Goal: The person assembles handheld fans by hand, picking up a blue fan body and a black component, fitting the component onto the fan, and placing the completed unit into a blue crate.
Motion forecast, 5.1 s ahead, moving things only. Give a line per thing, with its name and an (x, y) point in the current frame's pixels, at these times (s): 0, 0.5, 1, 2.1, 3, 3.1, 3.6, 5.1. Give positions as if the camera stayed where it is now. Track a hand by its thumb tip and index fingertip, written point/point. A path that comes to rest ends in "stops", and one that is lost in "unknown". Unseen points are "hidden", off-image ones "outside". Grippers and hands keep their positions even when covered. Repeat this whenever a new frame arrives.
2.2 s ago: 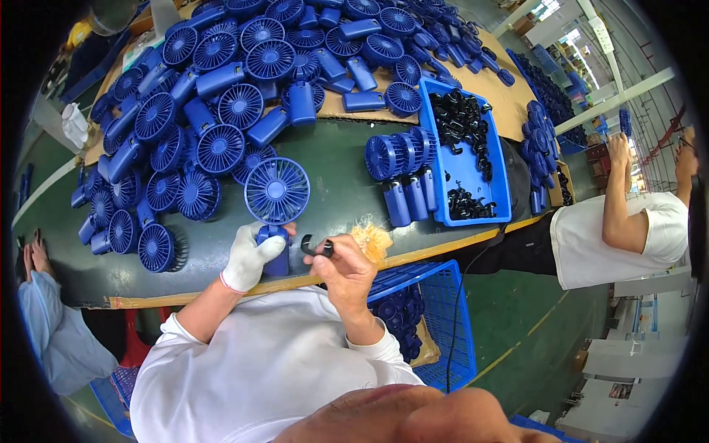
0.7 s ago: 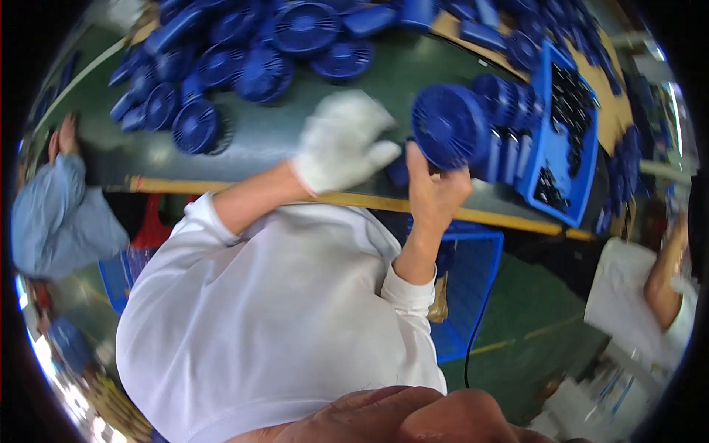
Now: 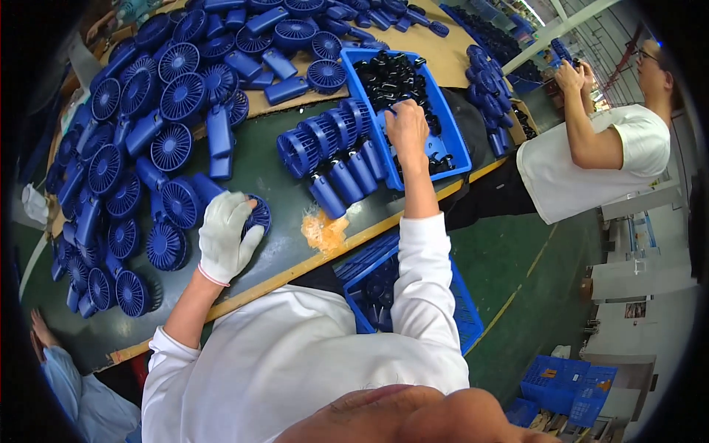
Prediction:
blue handheld fan: (235, 205) (236, 229) (245, 251) (232, 211) (257, 212) (258, 213) (299, 170) hidden
black plastic clip: hidden (409, 104) (377, 170) (257, 238) (251, 220) (249, 225) hidden hidden
left hand: (260, 232)/(250, 204) (253, 253)/(245, 209) (248, 271)/(229, 244) (235, 236)/(247, 242) (232, 211)/(266, 244) (231, 213)/(264, 245) (253, 236)/(262, 224) (225, 141)/(231, 117)
right hand: (386, 113)/(393, 111) (405, 109)/(411, 102) (362, 176)/(374, 168) (255, 246)/(257, 242) (255, 219)/(256, 232) (251, 225)/(254, 229) (299, 191)/(314, 176) (382, 282)/(384, 283)

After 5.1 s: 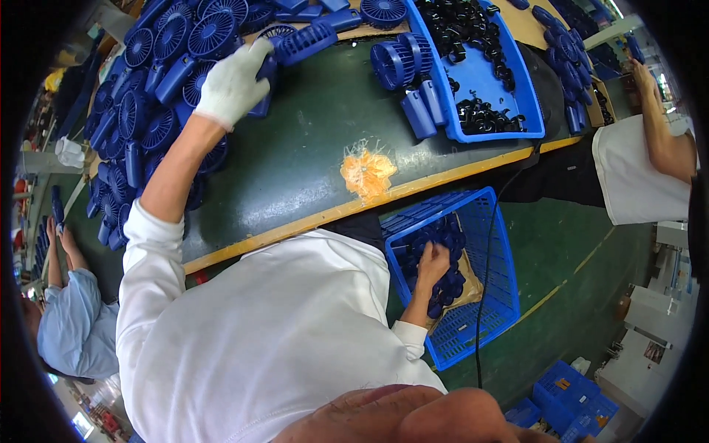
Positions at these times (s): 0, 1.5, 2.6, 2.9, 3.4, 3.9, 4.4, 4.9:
blue handheld fan: (284, 53) (278, 127) (299, 142) (328, 120) (380, 91) stops
blue handheld fan: hidden (266, 67) (266, 67) (266, 67) (274, 65) (275, 140) (263, 138) (294, 153)
black plastic clip: hidden (419, 100) (290, 158) (325, 132) (381, 96) stops
black plastic clip: hidden hidden hidden hidden hidden (459, 49) (315, 169) hidden
left hand: (262, 75)/(269, 50) (294, 160)/(301, 148) (281, 148)/(308, 172) (295, 130)/(289, 119) (277, 88)/(257, 73) (291, 175)/(278, 145) (302, 170)/(296, 147) (299, 180)/(277, 140)
right hand: (428, 246)/(430, 248) (406, 108)/(412, 98) (297, 156)/(298, 155) (319, 141)/(332, 129) (427, 62)/(439, 67) (449, 56)/(455, 55) (303, 181)/(311, 164) (312, 178)/(312, 161)

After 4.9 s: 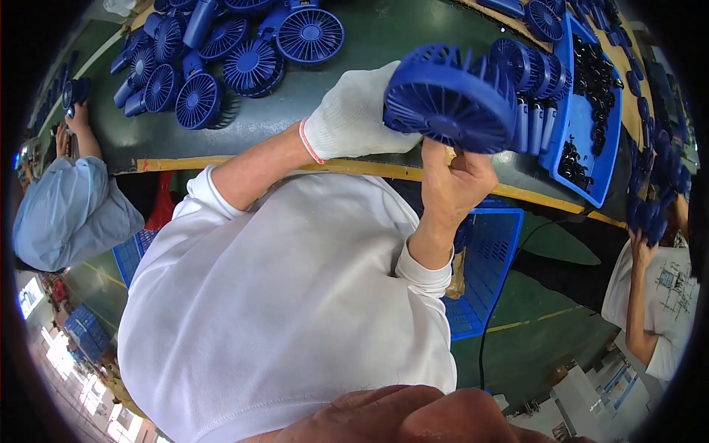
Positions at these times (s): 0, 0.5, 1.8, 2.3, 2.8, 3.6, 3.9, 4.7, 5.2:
blue handheld fan: (438, 105) (439, 108) (380, 110) (374, 110) (331, 76) (407, 95) (417, 108) (451, 88) (494, 86)
blue handheld fan: (308, 28) (308, 28) (308, 28) (308, 28) (308, 28) (308, 28) (308, 28) (308, 28) (380, 50)
black plastic clip: hidden hidden (465, 157) (471, 160) (389, 139) (380, 114) (386, 118) (453, 115) (496, 96)
left hand: (418, 130)/(418, 78) (413, 127)/(412, 97) (364, 120)/(359, 97) (356, 122)/(354, 95) (310, 53)/(352, 59) (395, 131)/(387, 124) (407, 130)/(397, 142) (333, 80)/(329, 51) (345, 91)/(357, 48)
right hand: (426, 134)/(438, 119) (431, 110)/(450, 97) (440, 155)/(458, 171) (446, 156)/(463, 171) (369, 153)/(392, 142) (425, 138)/(403, 137) (436, 119)/(393, 115) (429, 103)/(452, 101) (538, 93)/(551, 102)

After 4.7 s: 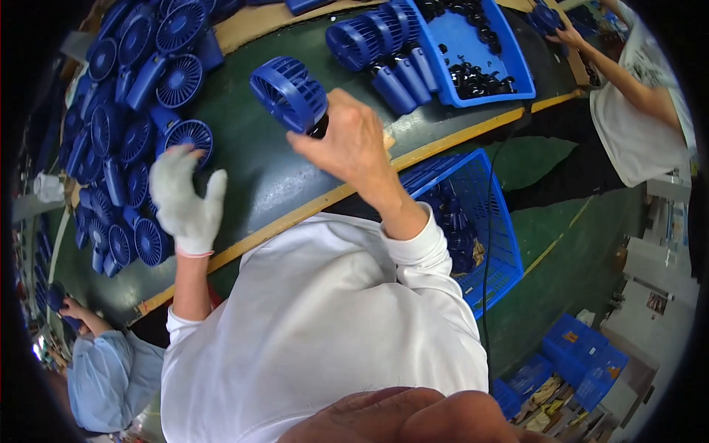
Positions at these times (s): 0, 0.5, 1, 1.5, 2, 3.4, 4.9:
blue handheld fan: (301, 109) (337, 71) stops
blue handheld fan: (181, 135) (238, 118) (256, 119) (268, 160) (270, 169) (265, 138) (301, 130)
black plastic clip: (319, 127) (350, 79) (350, 79) (350, 79) (350, 79) (350, 79) hidden
black plastic clip: hidden hidden hidden (482, 34) (374, 125) (267, 161) (314, 159)
left hand: (218, 171)/(200, 152) (238, 168)/(220, 132) (249, 143)/(234, 118) (269, 182)/(250, 161) (275, 186)/(246, 182) (284, 157)/(289, 169) (333, 175)/(320, 141)
right hand: (297, 132)/(315, 116) (387, 44)/(406, 41) (417, 17)/(428, 11) (473, 42)/(473, 38) (379, 111)/(361, 107) (300, 147)/(284, 157) (300, 165)/(304, 132)

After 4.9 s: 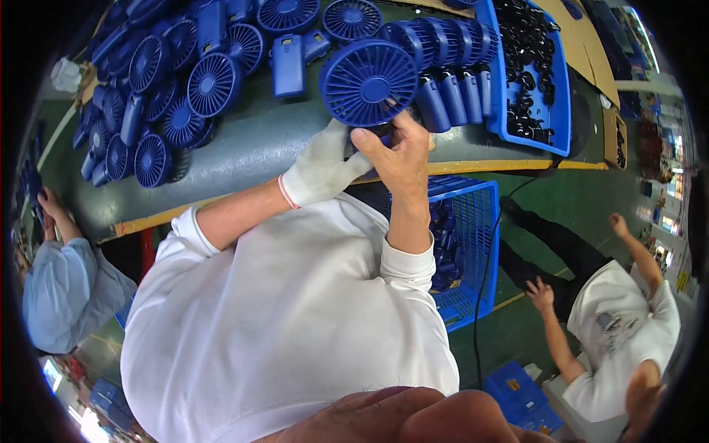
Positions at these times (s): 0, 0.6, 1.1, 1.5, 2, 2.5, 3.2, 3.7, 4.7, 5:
pair of blue handheld fans: (474, 62) (474, 62) (474, 62) (474, 62) (474, 62) (474, 62) (452, 71) (430, 237) hidden hidden
blue handheld fan: (445, 64) (445, 64) (440, 61) (439, 88) hidden hidden hidden hidden hidden hidden
blue handheld fan: (419, 66) (419, 66) (417, 69) (405, 105) hidden hidden hidden hidden hidden hidden
blue handheld fan: (364, 103) (418, 113) (384, 90) (370, 127) (418, 237) hidden hidden hidden hidden hidden
blue handheld fan: (288, 33) (288, 33) (288, 33) (288, 33) (288, 33) (288, 33) (288, 33) (288, 33) (349, 105) (338, 165)
black plastic clip: (360, 135) (379, 115) (392, 102) hidden hidden hidden hidden hidden hidden hidden
left hand: (371, 158)/(370, 121) (361, 163)/(359, 137) (351, 132)/(353, 117) (338, 132)/(338, 120) (340, 133)/(346, 128) (360, 151)/(360, 142) (361, 147)/(362, 139) (359, 147)/(353, 133) (314, 132)/(324, 100) (333, 174)/(319, 153)
right hand: (349, 136)/(361, 106) (389, 117)/(424, 99) (385, 117)/(403, 96) (387, 155)/(396, 144) (404, 239)/(412, 243) (426, 213)/(426, 213) (426, 91)/(444, 80) (410, 243)/(424, 244) (507, 69)/(516, 74) (519, 66)/(525, 63)

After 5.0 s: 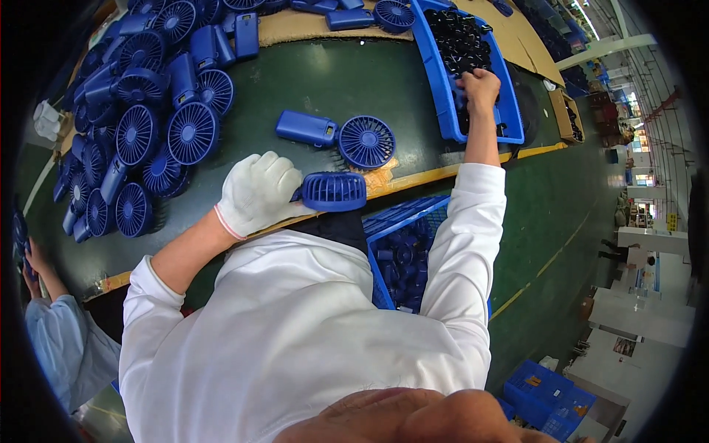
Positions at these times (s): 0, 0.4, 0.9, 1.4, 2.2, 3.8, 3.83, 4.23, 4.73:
blue handheld fan: (310, 192) (303, 156) (268, 116) (268, 109) (307, 145) (385, 106) stops
blue handheld fan: (342, 136) (342, 136) (342, 136) (342, 136) (342, 136) (342, 179) (331, 172) (308, 131) (300, 114)
black plastic clip: hidden (447, 101) (261, 119) (251, 135) (277, 152) (403, 116) stops
left hand: (307, 205)/(290, 186) (308, 175)/(279, 172) (268, 114)/(295, 149) (298, 134)/(286, 143) (294, 133)/(315, 163) (331, 188)/(310, 170) (333, 188)/(311, 171) (315, 148)/(292, 157) (309, 142)/(299, 151)
right hand: (461, 74)/(466, 70) (441, 102)/(442, 93) (297, 115)/(298, 113) (301, 145)/(302, 141) (299, 151)/(307, 135) (472, 65)/(474, 59) (475, 66)/(477, 63) (486, 68)/(495, 63) (308, 149)/(310, 141)

